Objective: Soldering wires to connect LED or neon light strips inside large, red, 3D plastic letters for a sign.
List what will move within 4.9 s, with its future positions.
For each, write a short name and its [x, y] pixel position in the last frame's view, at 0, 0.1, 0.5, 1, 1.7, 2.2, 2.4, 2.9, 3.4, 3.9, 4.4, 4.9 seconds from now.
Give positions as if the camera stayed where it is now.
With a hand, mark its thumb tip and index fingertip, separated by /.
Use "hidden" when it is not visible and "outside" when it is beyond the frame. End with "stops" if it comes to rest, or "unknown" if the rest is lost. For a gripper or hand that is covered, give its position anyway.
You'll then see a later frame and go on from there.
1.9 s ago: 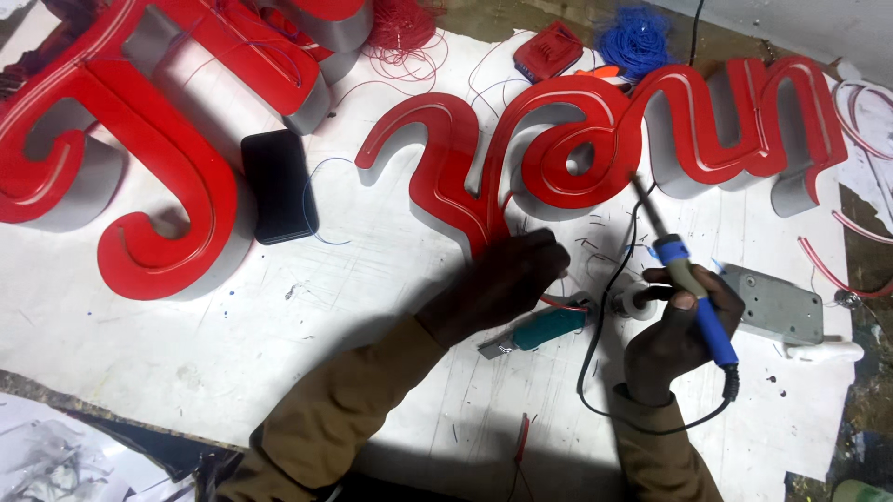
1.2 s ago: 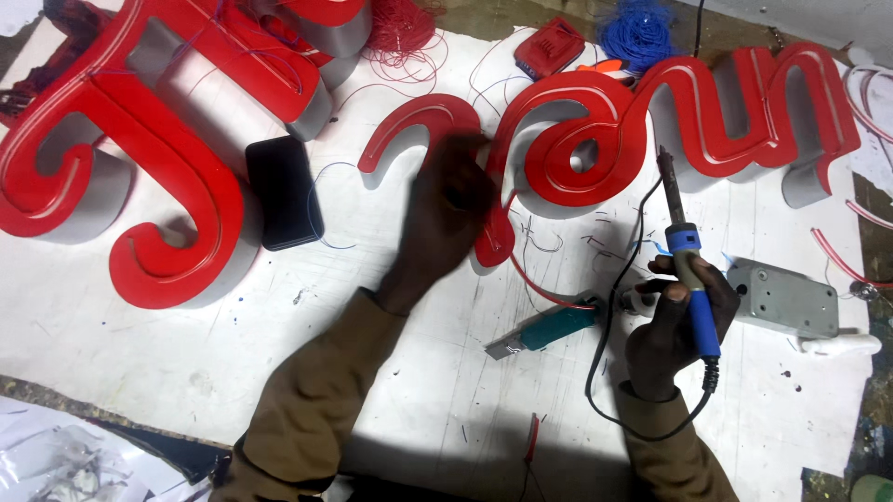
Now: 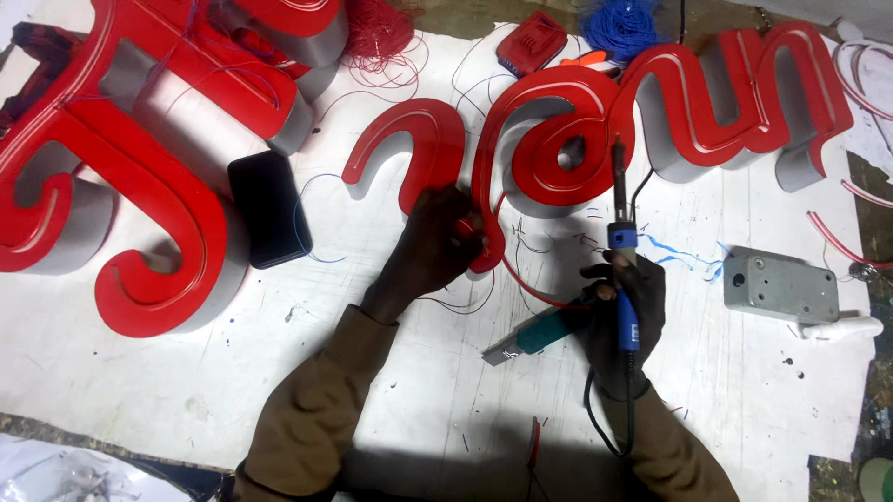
blue-handled soldering iron: [622, 247] [617, 245] [616, 246] [614, 249] [535, 196] [535, 196] [540, 196] stops
left hand: [482, 239]/[480, 232] [482, 243]/[486, 235] [479, 253]/[485, 252] [485, 248]/[484, 244] [484, 247]/[479, 233] [486, 236]/[484, 228] [487, 235]/[487, 224] [484, 230]/[490, 220] [493, 240]/[491, 227] [482, 232]/[485, 225] [493, 249]/[489, 238] [490, 244]/[484, 226]
right hand: [604, 285]/[617, 260] [593, 282]/[607, 259] [593, 278]/[600, 260] [586, 280]/[591, 261] [493, 232]/[508, 223] [487, 230]/[507, 221] [493, 233]/[507, 221] [491, 233]/[508, 222] [491, 235]/[511, 224] stops

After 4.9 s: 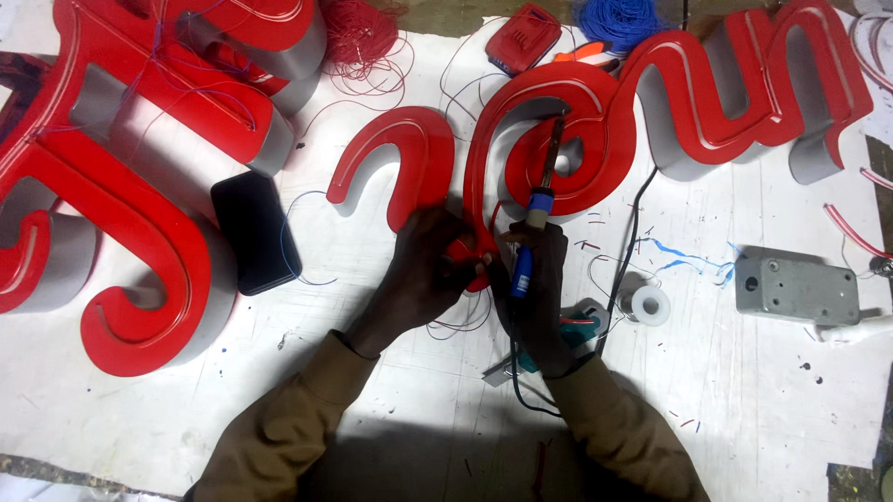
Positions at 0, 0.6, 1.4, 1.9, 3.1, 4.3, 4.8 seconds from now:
blue-handled soldering iron: [539, 211] [539, 210] [540, 211] [537, 211] [678, 224] [561, 246] [609, 232]
thin red and blue lead wires: [463, 310] [465, 310] [467, 309] [462, 308] [467, 324] [470, 329] [443, 315]
teal utility knife: [529, 357] [529, 357] [529, 357] [529, 357] [529, 357] [545, 393] [540, 430]
left hand: [480, 264]/[473, 246] [478, 267]/[472, 261] [478, 259]/[479, 250] [470, 261]/[466, 259] [479, 261]/[488, 245] [505, 283]/[511, 288] [434, 259]/[433, 250]
right hand: [485, 250]/[508, 237] [487, 250]/[507, 240] [485, 250]/[504, 245] [480, 251]/[505, 243] [609, 248]/[636, 260] [524, 285]/[541, 287] [555, 268]/[579, 261]

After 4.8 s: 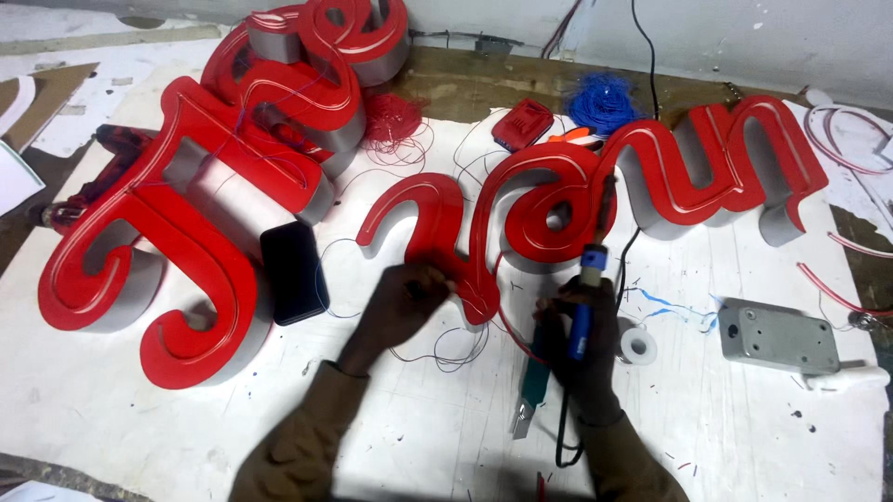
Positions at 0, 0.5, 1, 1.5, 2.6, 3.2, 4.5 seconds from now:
blue-handled soldering iron: [592, 268] [537, 284] [525, 293] [544, 284] [543, 285] [544, 285] [542, 252]
thin red and blue lead wires: [453, 342] [468, 343] [475, 344] [469, 343] [461, 341] [463, 340] [473, 345]
left hand: [447, 293]/[447, 285] [482, 305]/[473, 307] [481, 317]/[480, 313] [477, 293]/[477, 301] [472, 287]/[477, 271] [480, 291]/[482, 272] [489, 295]/[491, 261]
right hand: [549, 298]/[568, 293] [499, 320]/[510, 315] [494, 326]/[498, 317] [511, 314]/[518, 310] [509, 314]/[517, 310] [511, 314]/[523, 308] [509, 280]/[522, 275]

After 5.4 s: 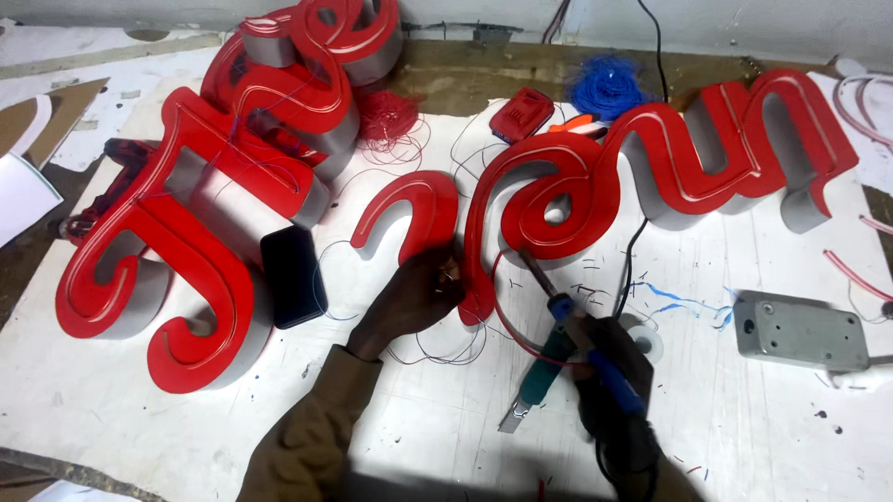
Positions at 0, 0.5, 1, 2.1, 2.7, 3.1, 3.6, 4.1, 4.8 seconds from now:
blue-handled soldering iron: [568, 315] [568, 347] [576, 350] [592, 341] [560, 359] [560, 359] [583, 354] [583, 336] [578, 339]
thin red and blue lead wires: [449, 342] [455, 340] [474, 327] [460, 341] [462, 336] [449, 335] stops
left hand: [461, 289]/[451, 286] [470, 293]/[470, 271] [474, 319]/[467, 321] [465, 289]/[470, 285] [472, 289]/[463, 299] [463, 278]/[466, 289] [470, 283]/[470, 282] [465, 288]/[462, 274] [468, 294]/[474, 281]
right hand: [579, 352]/[577, 325] [585, 363]/[590, 349] [596, 373]/[596, 354] [625, 358]/[616, 341] [577, 385]/[581, 363] [582, 384]/[586, 364] [605, 380]/[610, 366] [592, 381]/[591, 348] [591, 380]/[596, 353]

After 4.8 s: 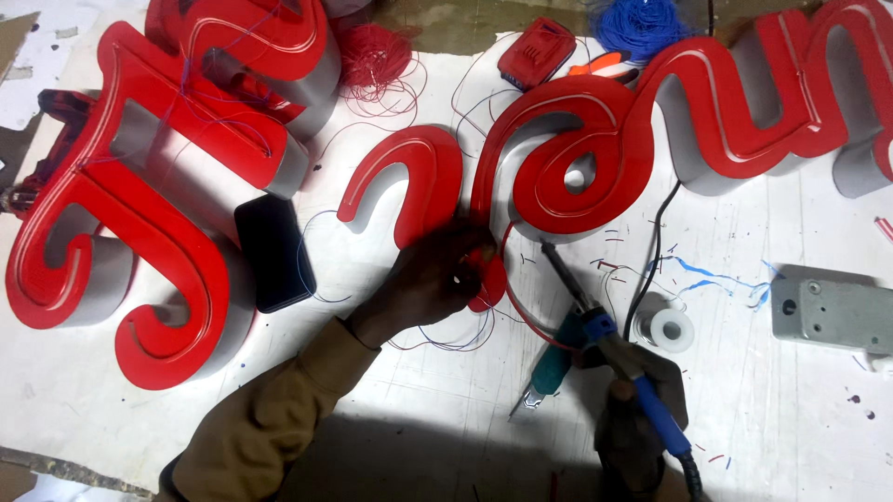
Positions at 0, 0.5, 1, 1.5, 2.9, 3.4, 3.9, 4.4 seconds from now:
blue-handled soldering iron: [604, 335] [597, 350] [583, 364] [623, 307] [602, 314] [585, 349] [573, 363] [560, 361]
left hand: [476, 280]/[483, 268] [474, 281]/[474, 273] [486, 283]/[489, 270] [477, 280]/[474, 266] [473, 278]/[471, 253] [477, 278]/[478, 246] [476, 277]/[476, 203] [477, 282]/[481, 231]
right hand: [622, 388]/[623, 348] [625, 406]/[616, 364] [630, 415]/[605, 375] [590, 365]/[588, 370] [549, 366]/[532, 326] [640, 413]/[616, 360] [593, 394]/[599, 372] [578, 396]/[582, 372]

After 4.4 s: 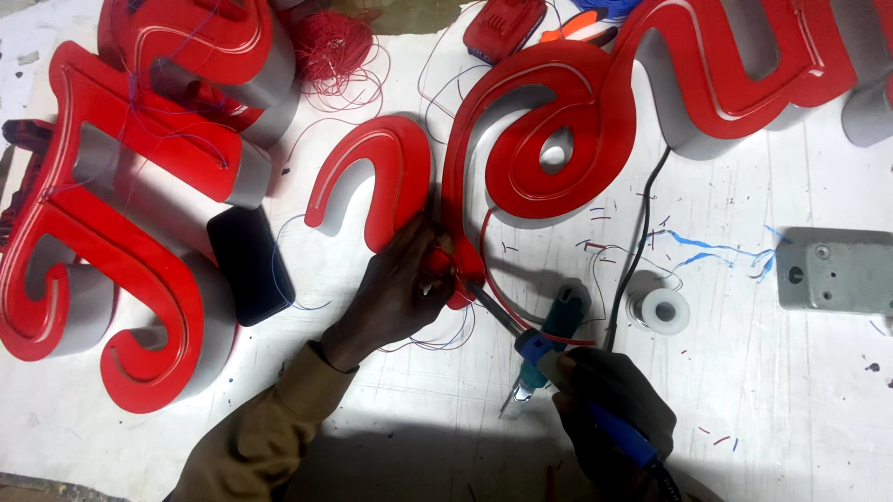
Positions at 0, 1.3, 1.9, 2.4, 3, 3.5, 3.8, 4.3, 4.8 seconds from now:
left hand: [453, 276]/[450, 223] [453, 277]/[451, 257] [454, 274]/[449, 256] [455, 277]/[451, 251] [448, 277]/[448, 262] stops

